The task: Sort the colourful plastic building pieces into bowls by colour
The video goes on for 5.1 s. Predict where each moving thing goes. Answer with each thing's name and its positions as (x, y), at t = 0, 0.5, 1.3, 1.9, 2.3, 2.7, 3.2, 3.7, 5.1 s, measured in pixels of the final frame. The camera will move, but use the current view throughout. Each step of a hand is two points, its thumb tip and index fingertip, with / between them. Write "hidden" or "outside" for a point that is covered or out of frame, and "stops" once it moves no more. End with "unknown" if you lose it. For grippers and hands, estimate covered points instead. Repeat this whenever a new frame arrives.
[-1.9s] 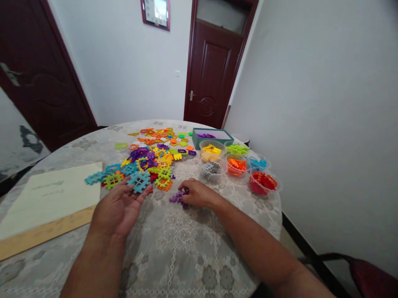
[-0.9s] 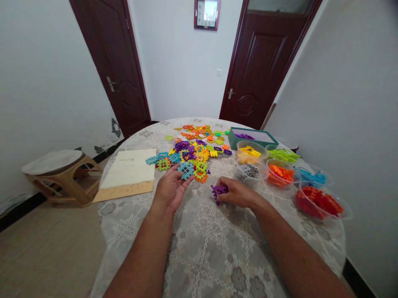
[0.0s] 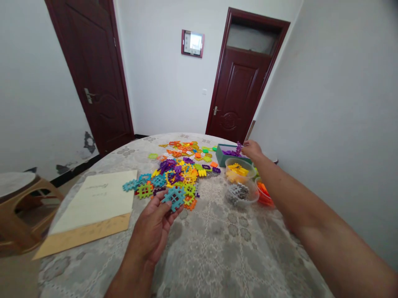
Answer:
teal square grid piece: (175, 198) (195, 212) (292, 190) (294, 187) (295, 185) hidden hidden hidden hidden
lime green square grid piece: (145, 190) (145, 190) (145, 190) (145, 190) (145, 190) (145, 190) hidden hidden (166, 230)
left hand: (172, 201)/(171, 191) (197, 213)/(196, 201) (205, 219)/(201, 209) (203, 235)/(201, 240) (204, 234)/(202, 240) (200, 229)/(200, 234) (152, 198)/(151, 192) (155, 183)/(147, 180) (183, 195)/(182, 191)
right hand: (239, 150)/(240, 145) (203, 212)/(200, 203) (299, 195)/(292, 190) (303, 188)/(297, 183) (304, 185)/(299, 182) (277, 191)/(272, 188) (205, 219)/(203, 203) (198, 214)/(198, 198) (198, 206)/(198, 193)

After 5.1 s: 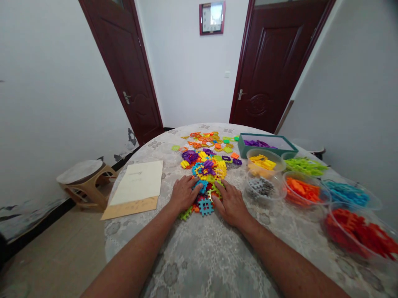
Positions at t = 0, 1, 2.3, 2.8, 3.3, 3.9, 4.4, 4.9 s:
teal square grid piece: (201, 187) (214, 227) (216, 222) (214, 220) (211, 222) (210, 215) (194, 205) (193, 206)
teal square grid piece: (206, 207) (206, 207) (241, 222) (244, 224) (226, 218) (215, 216) hidden hidden
teal square grid piece: hidden hidden hidden hidden hidden (215, 229) (219, 223) (225, 217)
lime green square grid piece: (187, 213) (213, 254) (216, 239) stops
left hand: (201, 185)/(200, 181) (224, 234)/(211, 206) (217, 232)/(219, 214) (212, 227)/(211, 212) (205, 221)/(206, 216) (211, 222)/(213, 216) (195, 204)/(195, 192) (196, 213)/(196, 193)
right hand: (215, 196)/(215, 184) (226, 191)/(221, 184) (241, 230)/(236, 213) (243, 228)/(239, 218) (228, 216)/(226, 206) (218, 223)/(218, 215) (219, 230)/(214, 214) (227, 216)/(230, 213)

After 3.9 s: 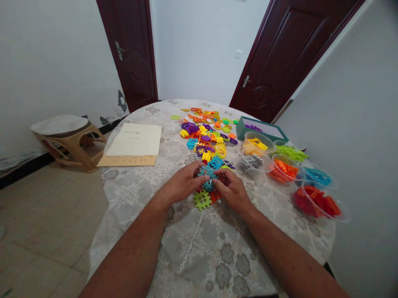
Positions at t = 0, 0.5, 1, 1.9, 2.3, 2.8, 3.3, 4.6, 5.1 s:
teal square grid piece: (207, 173) (193, 163) (192, 164) (193, 164) (190, 164) (201, 169) (205, 170) stops
teal square grid piece: (208, 186) (212, 183) (219, 177) hidden hidden hidden hidden hidden hidden
lime green square grid piece: (202, 199) (202, 199) (202, 199) (202, 199) (202, 202) (209, 184) (208, 183) (202, 178) (208, 180)
left hand: (208, 178)/(210, 174) (195, 162)/(195, 154) (196, 168)/(196, 154) (195, 167)/(196, 153) (193, 163)/(191, 152) (200, 177)/(204, 157) (206, 182)/(210, 162) (209, 181)/(210, 160) (205, 178)/(208, 162)
right hand: (213, 181)/(212, 176) (211, 188)/(208, 176) (221, 177)/(223, 176) (206, 197)/(203, 185) (205, 207)/(197, 194) (214, 182)/(213, 178) (213, 181)/(212, 176) (212, 179)/(211, 170) (214, 180)/(212, 171)

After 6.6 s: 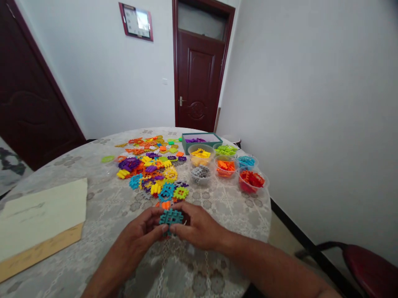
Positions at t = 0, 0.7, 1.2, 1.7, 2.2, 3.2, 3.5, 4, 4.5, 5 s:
teal square grid piece: (171, 219) (253, 147) (245, 158) (243, 157) (239, 162) (239, 162) (239, 162) (239, 162) (239, 162) hidden
dark purple ring piece: (179, 207) (179, 207) (179, 207) (179, 207) (179, 207) (181, 203) (186, 202) (182, 208) (178, 210) (192, 186)
red square frame piece: (157, 230) (157, 230) (157, 230) (157, 230) (157, 230) (158, 230) (158, 229) (157, 231) (153, 222) (154, 216)
left hand: (171, 223)/(172, 214) (166, 216)/(167, 213) (166, 216)/(166, 214) (163, 214)/(163, 212) (146, 216)/(149, 213) (154, 233)/(158, 227) (159, 234)/(160, 224) (160, 238)/(158, 227) (158, 227)/(157, 213) (157, 224)/(157, 210)
right hand: (169, 232)/(165, 215) (251, 147)/(253, 149) (247, 154)/(248, 155) (249, 152)/(249, 154) unknown

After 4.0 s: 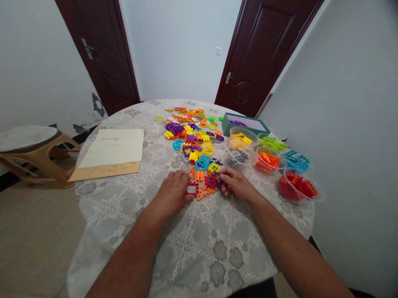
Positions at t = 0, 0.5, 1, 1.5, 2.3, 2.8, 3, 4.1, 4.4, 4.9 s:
dark purple ring piece: (215, 180) (213, 180) (232, 164) (243, 120) hidden hidden hidden hidden hidden hidden
red square frame piece: (192, 190) (191, 181) (192, 177) (191, 176) hidden hidden hidden hidden hidden hidden
red square grid piece: (211, 182) (211, 182) (211, 182) (211, 182) (211, 181) (211, 181) (213, 182) (304, 182) (303, 182) (296, 182)
orange triangle piece: (205, 193) (205, 193) (205, 193) (205, 193) (205, 193) (205, 193) (205, 193) (200, 189) (200, 190) (193, 183)
left hand: (191, 196)/(191, 187) (192, 187)/(193, 175) (192, 184)/(193, 173) (192, 183)/(190, 163) (200, 192)/(203, 181) (201, 202)/(206, 191) (201, 201)/(206, 191) (193, 188)/(197, 183) (195, 189)/(199, 183) (187, 187)/(194, 179)
right hand: (218, 176)/(219, 177) (217, 178)/(216, 175) (232, 161)/(232, 159) (233, 149)/(230, 145) (222, 175)/(222, 179) (213, 182)/(216, 183) (213, 181)/(216, 178) (310, 184)/(299, 174) (311, 184)/(301, 176) (302, 176)/(296, 174)

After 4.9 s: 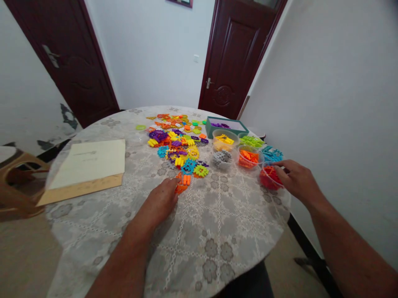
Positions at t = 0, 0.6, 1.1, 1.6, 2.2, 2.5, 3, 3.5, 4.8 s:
lime green round piece: (201, 171) (201, 171) (201, 171) (201, 171) (201, 171) (201, 171) (208, 174) (204, 178) (202, 188)
orange ridged block: (187, 180) (185, 182) (192, 187) (195, 175) (249, 156) hidden hidden hidden hidden
orange triangle piece: (181, 188) (174, 184) (175, 181) (176, 178) (176, 180) stops
blue square frame piece: hidden hidden (195, 174) (196, 175) (196, 176) (196, 176) (196, 176) (193, 174) (189, 167)
left hand: (175, 193)/(182, 183) (170, 187)/(173, 182) (170, 185)/(174, 176) (171, 182)/(171, 172) (169, 183)/(170, 172) (168, 183)/(171, 173) (170, 186)/(173, 176) (170, 186)/(175, 178) (171, 188)/(175, 180)
right hand: (276, 168)/(272, 167) (191, 185)/(179, 180) (193, 191)/(188, 185) (195, 178)/(192, 175) (256, 157)/(254, 151) (225, 163)/(216, 158) (208, 180)/(204, 172) (200, 182)/(198, 171) (194, 169)/(194, 168)

